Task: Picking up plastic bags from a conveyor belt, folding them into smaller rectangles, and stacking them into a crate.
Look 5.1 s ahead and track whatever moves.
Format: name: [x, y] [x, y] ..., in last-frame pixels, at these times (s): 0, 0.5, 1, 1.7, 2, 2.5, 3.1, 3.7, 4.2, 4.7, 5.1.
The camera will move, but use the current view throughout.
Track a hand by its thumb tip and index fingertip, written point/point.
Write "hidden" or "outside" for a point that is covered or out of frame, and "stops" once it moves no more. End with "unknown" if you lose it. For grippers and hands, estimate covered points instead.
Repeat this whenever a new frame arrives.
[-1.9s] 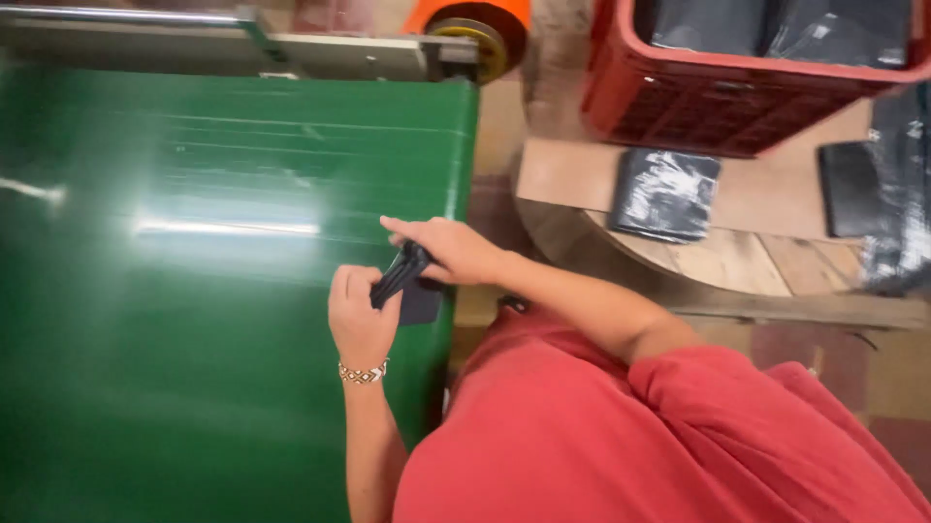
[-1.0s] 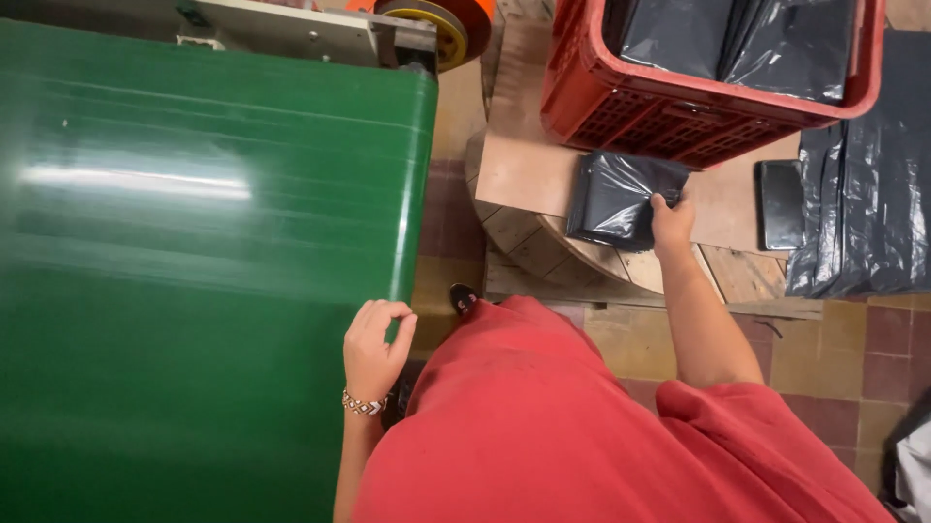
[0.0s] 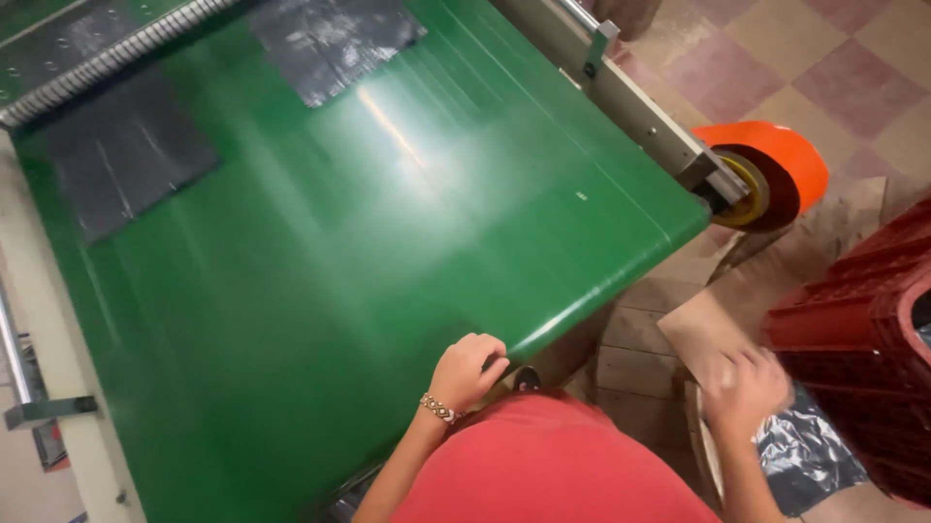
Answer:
black plastic bag: [332, 32] [332, 32] [455, 205] [456, 252] [461, 252] [465, 244] [459, 237] [467, 281] [470, 279] [473, 275] [480, 298]
left hand: [503, 360]/[499, 362] [505, 375]/[499, 331] [511, 365]/[499, 321] [432, 377]/[424, 369] [368, 229]/[363, 226] [375, 219]/[363, 221] [431, 245]/[433, 235] [389, 280]/[390, 274] [480, 279]/[460, 245] [426, 333]/[417, 329] [461, 309]/[463, 321]
right hand: [715, 377]/[721, 353] [554, 231]/[574, 206] [573, 248]/[599, 245] [597, 286]/[585, 272] [519, 184]/[534, 176] [499, 171]/[512, 155] [475, 170]/[470, 155] [542, 288]/[530, 281] [437, 280]/[442, 238] [479, 291]/[477, 252] [472, 359]/[459, 352]

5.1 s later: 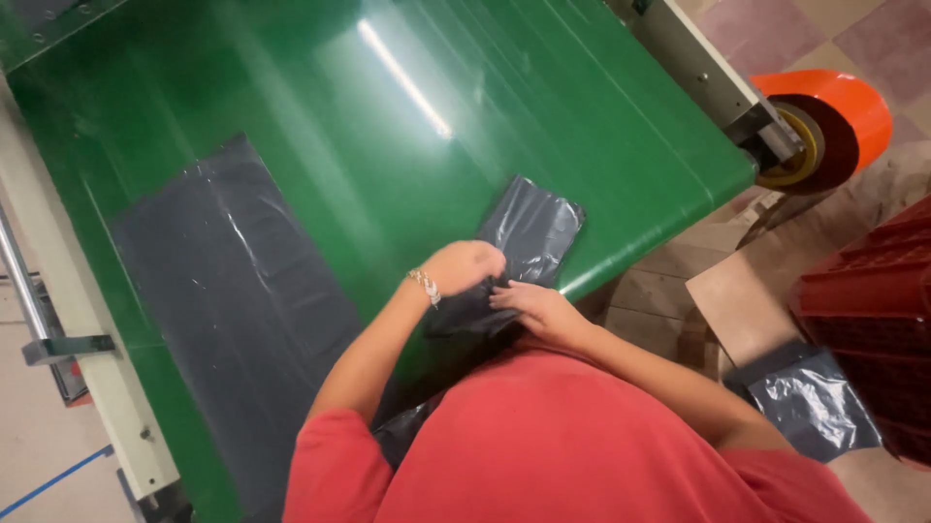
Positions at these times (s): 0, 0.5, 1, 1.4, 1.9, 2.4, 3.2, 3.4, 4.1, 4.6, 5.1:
black plastic bag: [516, 250] [535, 230] [538, 224] [534, 224] [526, 226] stops
black plastic bag: [240, 320] [240, 320] [240, 320] [240, 320] [234, 315] [241, 276] [256, 228] [262, 226] [235, 256] [234, 267] [242, 275]
left hand: [501, 261]/[501, 274] [500, 220]/[481, 228] [487, 227]/[481, 229] [453, 357]/[409, 316] [324, 425]/[319, 425] [124, 355]/[203, 359] [137, 250]/[114, 248] [173, 238]/[147, 231] [74, 279]/[145, 259] [177, 325]/[137, 310] [226, 347]/[222, 351]
right hand: [509, 313]/[494, 305] [567, 249]/[561, 242] [482, 267]/[482, 222] [482, 283]/[479, 224] [383, 445]/[333, 402] [289, 300]/[283, 292] [237, 157]/[230, 131] [243, 159]/[250, 135] [240, 244]/[241, 244] [269, 267]/[267, 270] [254, 341]/[200, 325]

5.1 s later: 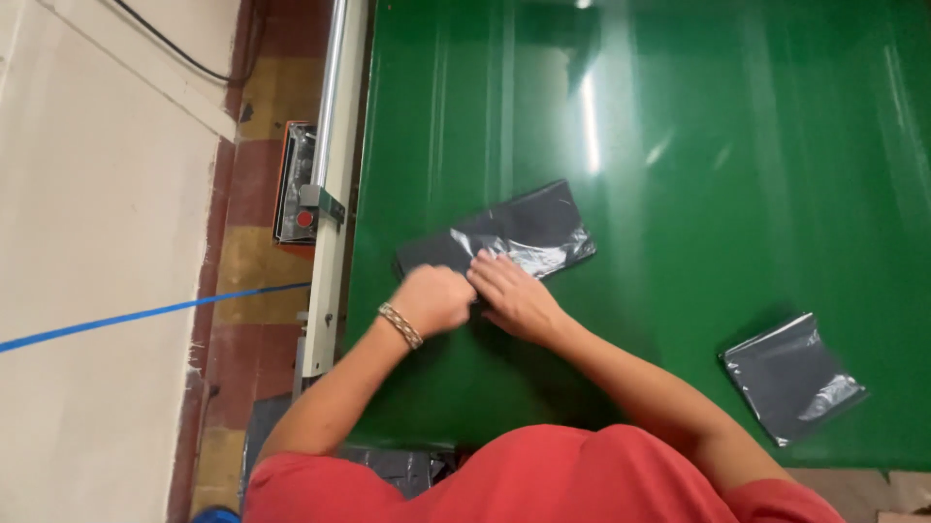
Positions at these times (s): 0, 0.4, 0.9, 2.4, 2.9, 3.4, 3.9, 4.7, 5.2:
black plastic bag: [498, 240] [531, 275] [541, 271] [828, 379] [791, 365] outside outside outside outside
left hand: [463, 301]/[458, 303] [501, 234]/[514, 280] [517, 252]/[499, 241] [816, 347]/[801, 321] [784, 346]/[776, 315] outside [865, 496]/[883, 487] [839, 481]/[848, 463] [801, 465]/[802, 449]
right hand: [488, 311]/[468, 273] [543, 335]/[537, 341] [552, 293]/[546, 288] [802, 411]/[855, 380] [768, 422]/[836, 374] outside outside outside outside

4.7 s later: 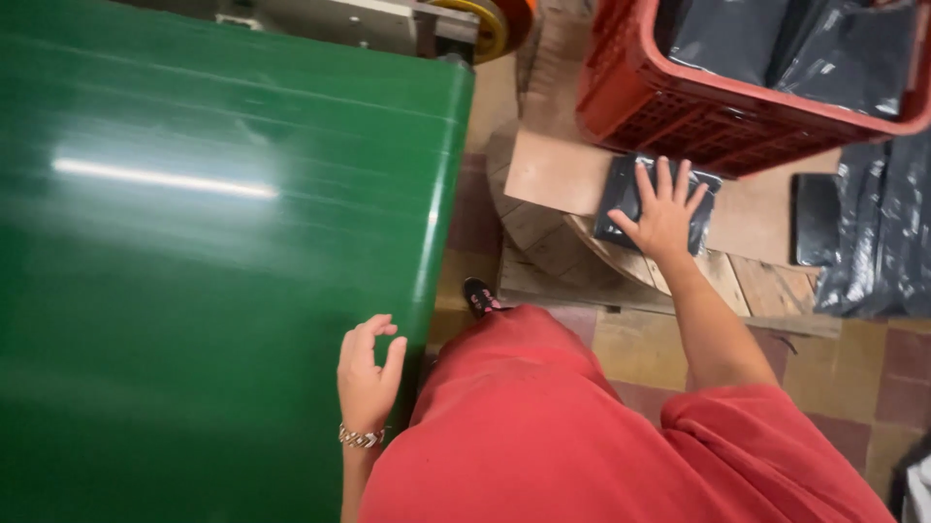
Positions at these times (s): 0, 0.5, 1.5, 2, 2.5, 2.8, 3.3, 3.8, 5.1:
black plastic bag: hidden hidden hidden hidden hidden hidden outside outside [129, 430]
left hand: [397, 340]/[388, 319] [373, 378]/[365, 364] unknown
right hand: [610, 212]/[640, 164] [600, 191]/[626, 159] [331, 336]/[325, 330] [343, 306]/[337, 294] [355, 264]/[343, 242] [359, 212]/[354, 169] [396, 197]/[413, 160] [403, 208]/[400, 215] [231, 222]/[239, 180]

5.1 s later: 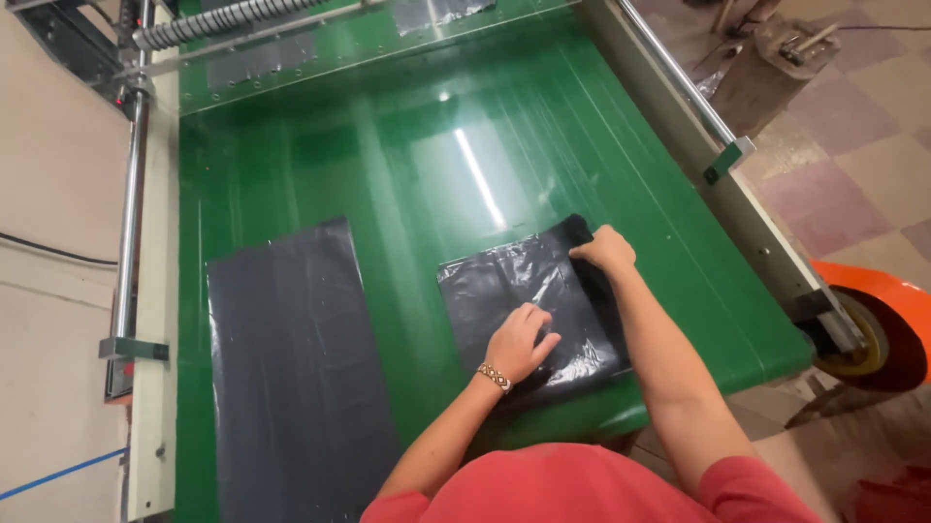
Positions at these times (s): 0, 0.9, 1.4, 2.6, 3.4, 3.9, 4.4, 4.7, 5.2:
black plastic bag: [531, 312] [571, 353] [569, 353] [587, 350] [577, 348] stops
black plastic bag: [298, 378] [298, 378] [298, 378] [298, 378] [267, 393] [260, 377] [288, 306] stops
left hand: [559, 336]/[548, 323] [467, 336]/[475, 334] [548, 349]/[532, 315] [550, 337]/[531, 338] outside/[339, 481] outside/[221, 495] [200, 281]/[188, 277] [220, 270]/[214, 272] [227, 284]/[251, 285]
right hand: [569, 254]/[598, 243] [641, 342]/[631, 342] [535, 337]/[528, 307] [603, 370]/[596, 364] outside/[351, 493] [363, 434]/[357, 424] [321, 237]/[333, 246] [324, 236]/[333, 221] [324, 247]/[328, 227]

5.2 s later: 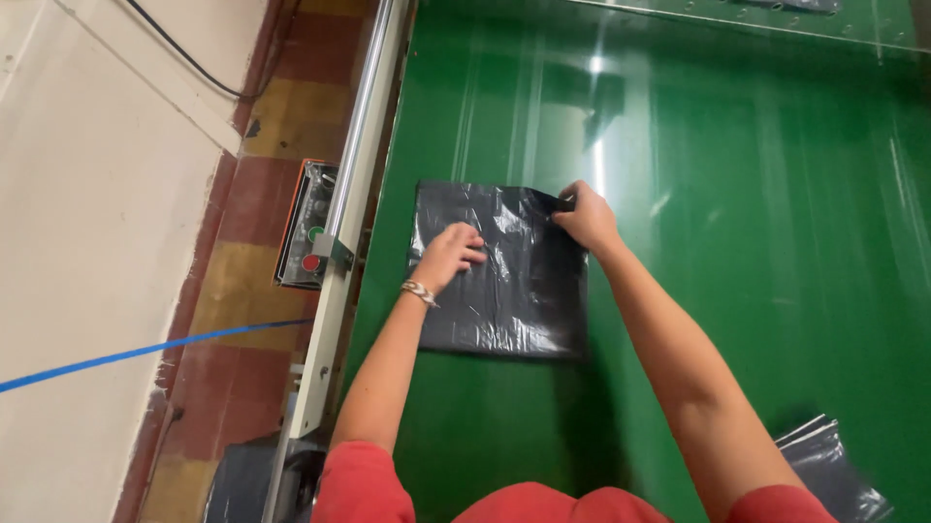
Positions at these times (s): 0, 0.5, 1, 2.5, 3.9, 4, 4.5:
black plastic bag: [502, 269] [494, 306] [498, 310] [551, 350] [876, 501] [877, 502] [853, 497]
left hand: [462, 225]/[476, 232] [387, 256]/[406, 260] [425, 338]/[420, 341] [553, 340]/[546, 337] [854, 476]/[840, 437] [851, 476]/[843, 434] [831, 462]/[819, 419]
right hand: [553, 219]/[563, 196] [557, 344]/[556, 343] [545, 363]/[529, 336] [586, 389]/[587, 368] [791, 520]/[871, 492] [783, 517]/[861, 489] [763, 510]/[856, 490]

